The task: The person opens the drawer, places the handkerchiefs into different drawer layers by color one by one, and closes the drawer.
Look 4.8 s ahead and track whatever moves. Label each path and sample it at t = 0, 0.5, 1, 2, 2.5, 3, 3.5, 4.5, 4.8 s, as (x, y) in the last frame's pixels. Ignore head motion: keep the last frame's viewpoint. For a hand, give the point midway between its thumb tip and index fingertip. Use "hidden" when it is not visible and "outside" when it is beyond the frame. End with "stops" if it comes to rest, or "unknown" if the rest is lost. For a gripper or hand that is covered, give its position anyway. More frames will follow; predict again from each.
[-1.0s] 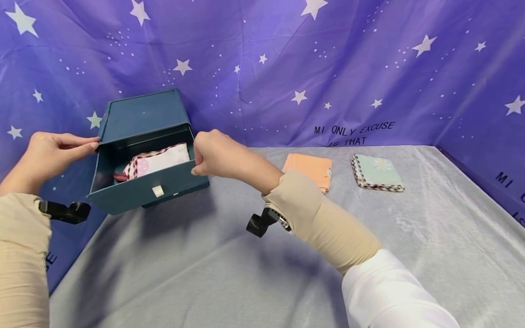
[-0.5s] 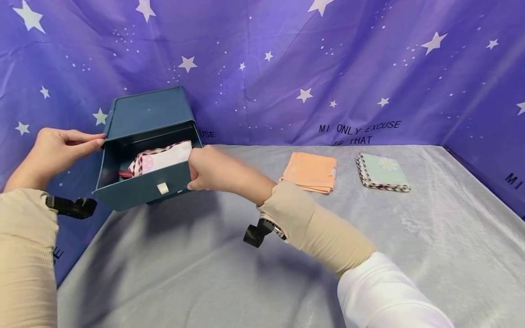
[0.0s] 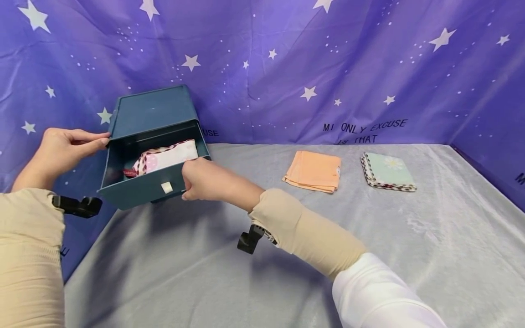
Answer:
teal drawer with white knob: (156, 176) (156, 176) (156, 176) (155, 174) (154, 172) (154, 170) (155, 170) (155, 166) (154, 164)
right hand: (189, 199) (183, 203) (175, 199) (173, 190) (174, 186) (174, 183) (174, 183) (174, 179) (174, 176)

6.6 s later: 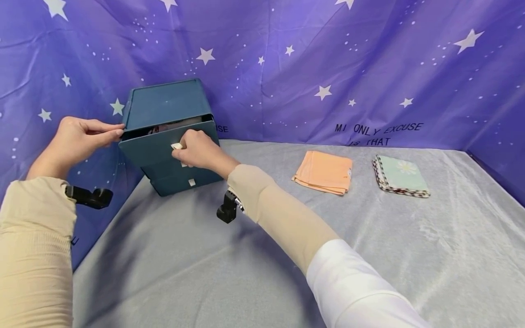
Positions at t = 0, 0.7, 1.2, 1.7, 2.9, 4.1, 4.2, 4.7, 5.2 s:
teal drawer with white knob: (174, 170) (174, 170) (174, 170) (174, 170) (176, 164) (180, 171) (181, 171) (181, 174) (181, 178)
right hand: (182, 159) (182, 148) (182, 146) (183, 147) (189, 168) (192, 180) (192, 180) (194, 188) (195, 192)

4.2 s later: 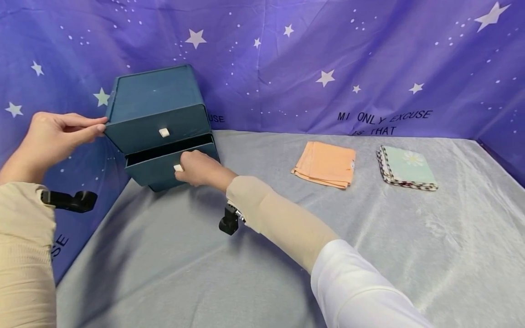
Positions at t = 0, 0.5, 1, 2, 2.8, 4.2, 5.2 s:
teal drawer with white knob: (171, 168) (172, 171) (172, 175) (173, 180) stops
right hand: (184, 177) (186, 186) (187, 191) (190, 203) (193, 208) (283, 180) (341, 168)

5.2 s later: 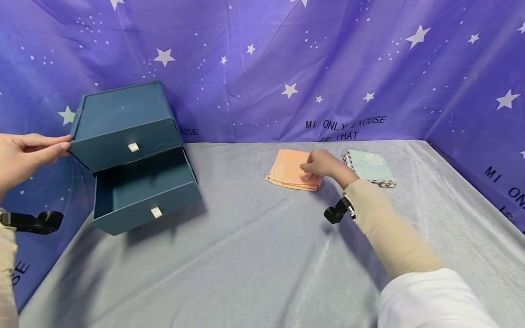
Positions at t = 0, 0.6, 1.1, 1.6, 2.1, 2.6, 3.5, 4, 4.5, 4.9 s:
orange handkerchief: (294, 169) (294, 169) (294, 169) (294, 170) (294, 169) (292, 168) (289, 162) (282, 156) (272, 153) (266, 152)
right hand: (308, 171) (325, 170) (322, 173) (321, 175) (319, 170) (315, 168) (307, 158) (300, 152) (292, 151) (285, 149)

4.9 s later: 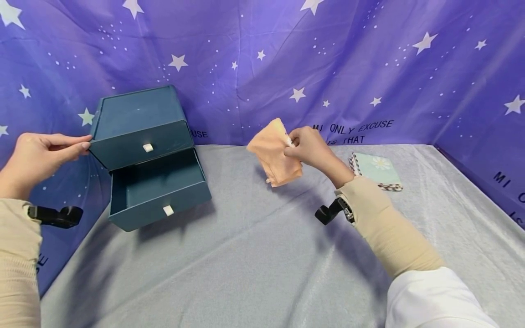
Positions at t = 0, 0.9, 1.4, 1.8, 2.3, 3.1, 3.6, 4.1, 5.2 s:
orange handkerchief: (275, 153) (253, 148) (239, 144) (225, 140) (210, 134) (181, 131) (161, 141) (153, 151) (146, 165)
right hand: (293, 151) (274, 146) (261, 142) (250, 135) (238, 127) (213, 125) (189, 136) (180, 145) (167, 159)

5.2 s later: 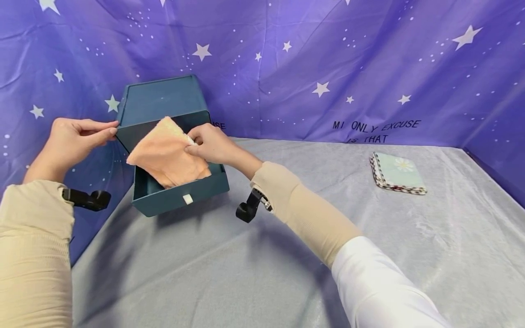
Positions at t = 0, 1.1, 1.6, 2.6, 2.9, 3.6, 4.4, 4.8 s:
orange handkerchief: (169, 155) (178, 164) (179, 167) stops
right hand: (190, 150) (200, 163) (202, 164) (199, 164) (202, 160) (204, 156) (204, 161) (209, 159)

